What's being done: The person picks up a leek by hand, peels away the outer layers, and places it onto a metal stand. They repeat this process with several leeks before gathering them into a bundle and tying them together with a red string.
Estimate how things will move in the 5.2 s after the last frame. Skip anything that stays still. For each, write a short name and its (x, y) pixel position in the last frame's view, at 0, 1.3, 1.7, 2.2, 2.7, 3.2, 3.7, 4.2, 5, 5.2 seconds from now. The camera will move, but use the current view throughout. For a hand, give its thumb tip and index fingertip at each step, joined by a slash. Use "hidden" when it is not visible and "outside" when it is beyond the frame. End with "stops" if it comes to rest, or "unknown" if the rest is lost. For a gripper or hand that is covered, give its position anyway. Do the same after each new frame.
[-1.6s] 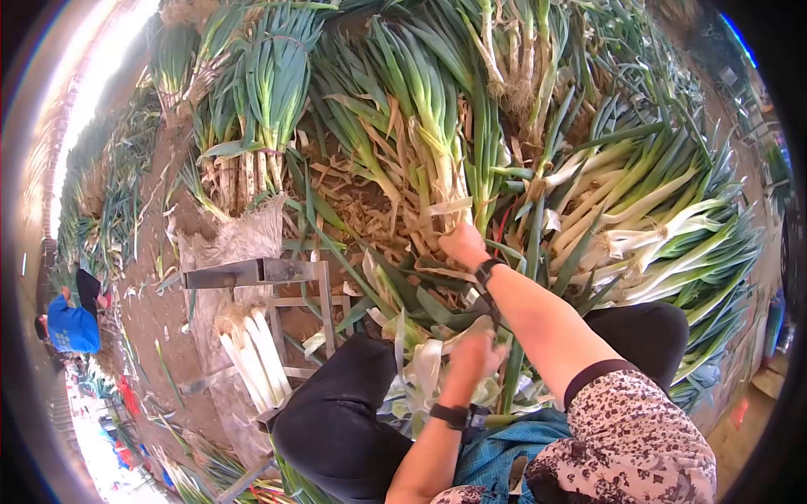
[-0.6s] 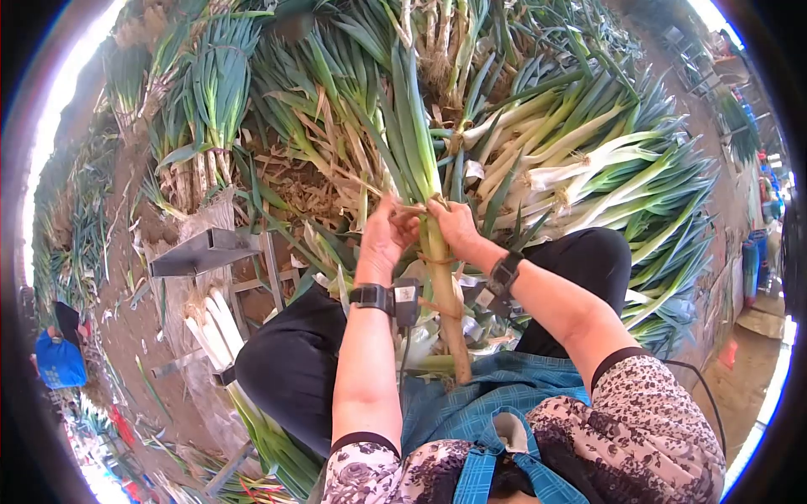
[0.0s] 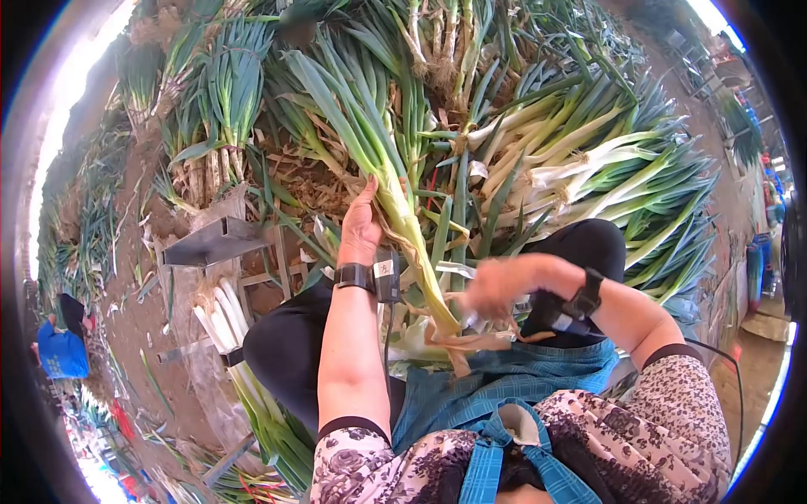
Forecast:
leek with green leaves: (393, 208) (462, 191) (462, 175) (487, 189) (480, 187) (491, 182) (509, 183) (526, 188) (549, 197) (550, 170)
left hand: (373, 174)/(392, 173) (443, 179)/(458, 188) (434, 253)/(438, 256) (476, 220)/(466, 216) (468, 220)/(478, 221) (466, 215)/(471, 211) (457, 261)/(461, 271) (524, 243)/(510, 214) (446, 386)/(443, 399) (426, 391)/(417, 392)
right hand: (454, 291)/(474, 302) (471, 171)/(459, 165) (505, 155)/(475, 150) (493, 157)/(470, 149) (490, 160)/(472, 150) (494, 140)/(477, 140) (511, 122)/(502, 128) (537, 109)/(521, 116) (575, 109)/(573, 118) (604, 106)/(598, 115)

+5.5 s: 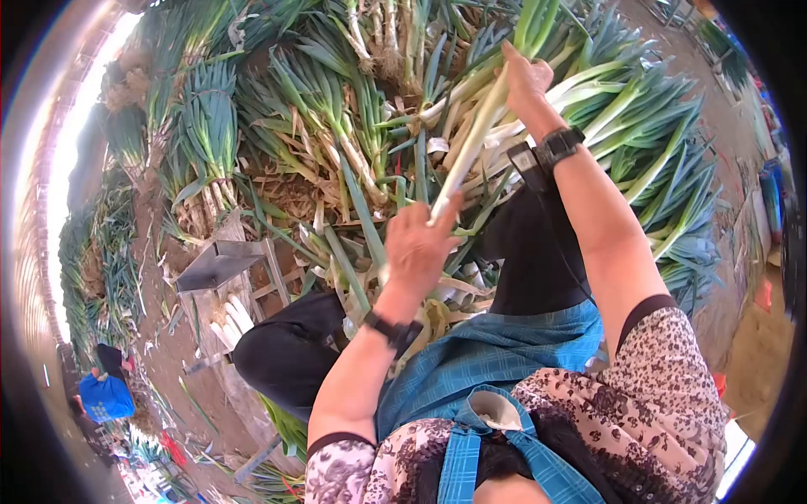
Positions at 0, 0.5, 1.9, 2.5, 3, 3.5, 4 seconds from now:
leek with green leaves: (489, 111) (568, 89) hidden hidden hidden hidden hidden
leek with green leaves: hidden hidden (347, 199) (355, 215) (370, 206) (362, 194) (409, 135)
left hand: (449, 241)/(445, 198) (387, 252)/(383, 251) (364, 192)/(367, 200) (343, 205)/(356, 206) (356, 208)/(366, 203) (350, 190)/(359, 185) (399, 243)/(404, 250)
right hand: (505, 42)/(515, 59) (596, 23)/(609, 47) (413, 302)/(422, 286) (394, 316)/(416, 310) (362, 180)/(375, 188) (390, 176)/(404, 183) (386, 88)/(388, 98)

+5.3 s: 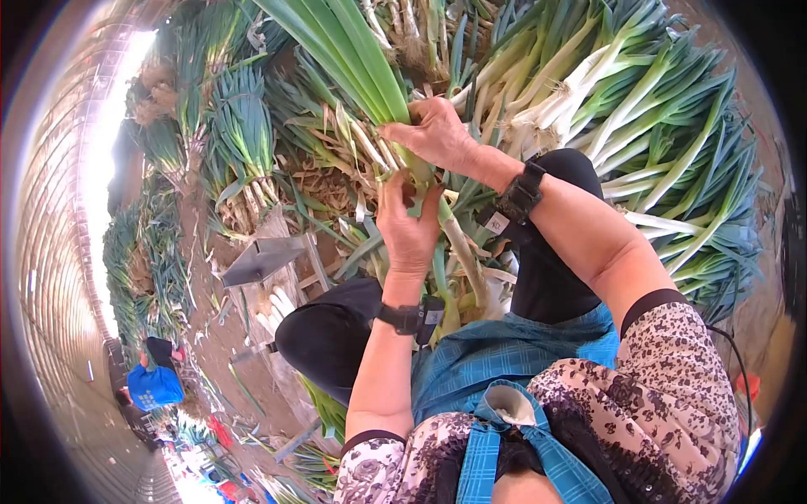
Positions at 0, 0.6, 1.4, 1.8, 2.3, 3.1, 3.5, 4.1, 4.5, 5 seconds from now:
leek with green leaves: (420, 170) (417, 172) (410, 189) (399, 191) (403, 167) (421, 186) (432, 151) (436, 136) (425, 155) (435, 144)
left hand: (426, 186)/(413, 173) (412, 186)/(412, 186) (405, 200)/(414, 193) (464, 243)/(463, 245) (419, 188)/(404, 181) (414, 186)/(412, 199) (421, 248)/(413, 257) (450, 266)/(446, 258) (430, 181)/(423, 184) (427, 213)/(430, 224)
right hand: (387, 131)/(392, 128) (384, 126)/(377, 137) (376, 162)/(363, 169) (352, 158)/(342, 170) (365, 153)/(363, 105) (372, 168)/(380, 118) (389, 116)/(402, 81) (402, 88)/(434, 66) (391, 118)/(422, 86) (398, 102)/(405, 82)

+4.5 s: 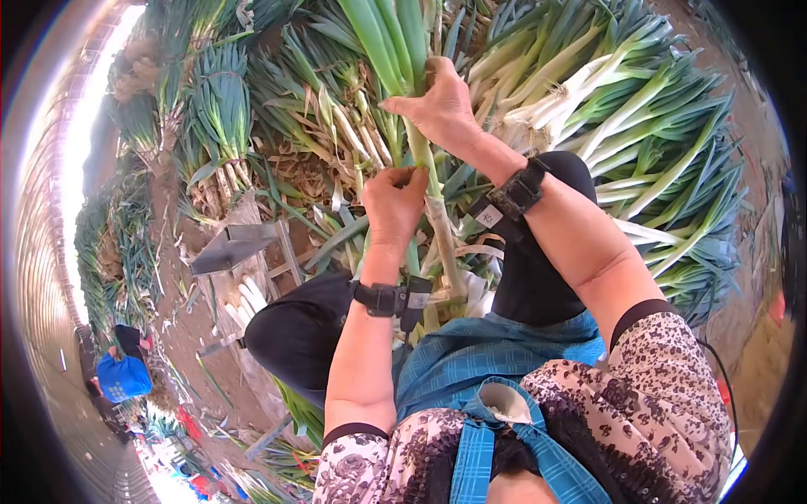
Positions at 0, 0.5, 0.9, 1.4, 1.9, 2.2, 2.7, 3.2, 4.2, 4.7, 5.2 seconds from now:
leek with green leaves: (420, 145) (433, 133) (424, 149) (416, 155) (441, 146) (426, 155) (447, 130) (404, 150) (414, 132) (431, 131) (420, 139)
left hand: (423, 173)/(414, 175) (412, 206)/(415, 218) (432, 173)/(424, 177) (428, 180)/(419, 188) (390, 237)/(395, 250) (433, 195)/(428, 192) (423, 269)/(414, 273) (416, 196)/(408, 189) (409, 167)/(409, 169) (417, 214)/(416, 213) (434, 188)/(420, 186)
right hand: (388, 101)/(425, 71) (398, 85)/(407, 65) (395, 84)/(388, 82) (384, 99)/(380, 96) (419, 60)/(397, 64) (402, 72)/(381, 79) (436, 38)/(418, 43) (386, 113)/(382, 106) (396, 91)/(401, 82) (418, 71)/(431, 63) (393, 97)/(407, 88)

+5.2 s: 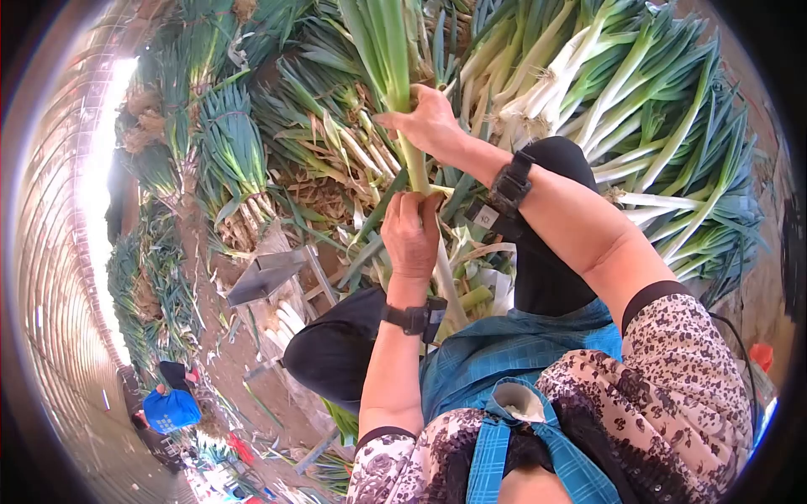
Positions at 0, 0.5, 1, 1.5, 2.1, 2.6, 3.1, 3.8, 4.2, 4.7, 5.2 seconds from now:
leek with green leaves: (412, 154) (429, 144) (416, 165) (430, 166) (476, 141) (506, 108) (599, 69) hidden hidden (700, 187) (700, 187)
leek with green leaves: hidden hidden hidden hidden hidden (393, 138) (393, 138) (393, 138) (412, 161) (350, 127) (374, 209)
left hand: (433, 198)/(419, 198) (436, 228)/(412, 210) (420, 206)/(420, 204) (428, 242)/(433, 246) (453, 228)/(474, 229) (410, 337)/(408, 343) (403, 248)/(401, 250) (440, 211)/(394, 179) (469, 239)/(450, 233) (484, 266)/(453, 236) (341, 203)/(352, 203)
right hand: (380, 119)/(392, 107) (396, 85)/(420, 73) (381, 138)/(411, 116) (387, 120)/(413, 101) (446, 49)/(456, 59) (535, 17)/(536, 26) (645, 40)/(645, 41) (398, 67)/(404, 68) (411, 178)/(414, 174) (338, 125)/(343, 118) (372, 209)/(382, 212)

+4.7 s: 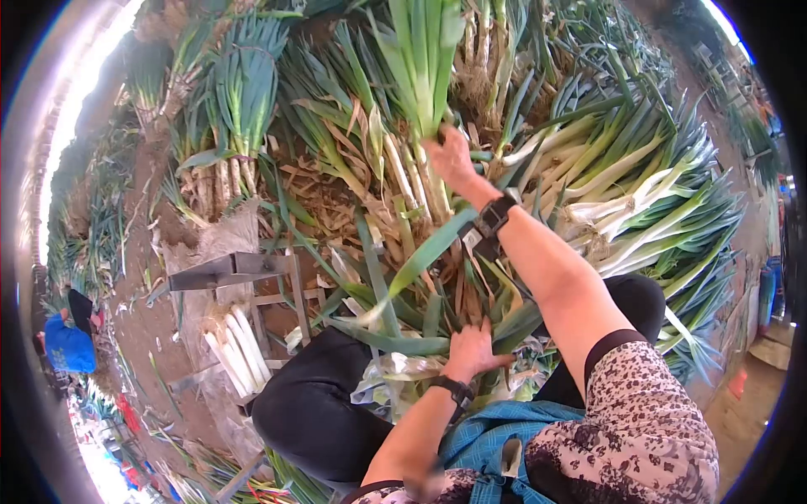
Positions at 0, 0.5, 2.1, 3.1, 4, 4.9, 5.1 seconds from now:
leek with green leaves: (430, 149) (444, 274) (544, 197) (548, 224) (524, 247) (502, 265) (500, 268)
left hand: (510, 359)/(482, 315) (416, 255)/(421, 255) (464, 309)/(456, 317) (548, 253)/(546, 237) (534, 286)/(532, 281) (501, 298)/(488, 291) (494, 296)/(487, 295)
right hand: (422, 140)/(428, 134) (442, 273)/(444, 276) (564, 145)/(556, 150) (568, 187)/(573, 171) (525, 204)/(525, 194) (508, 225)/(505, 209) (501, 236)/(498, 218)

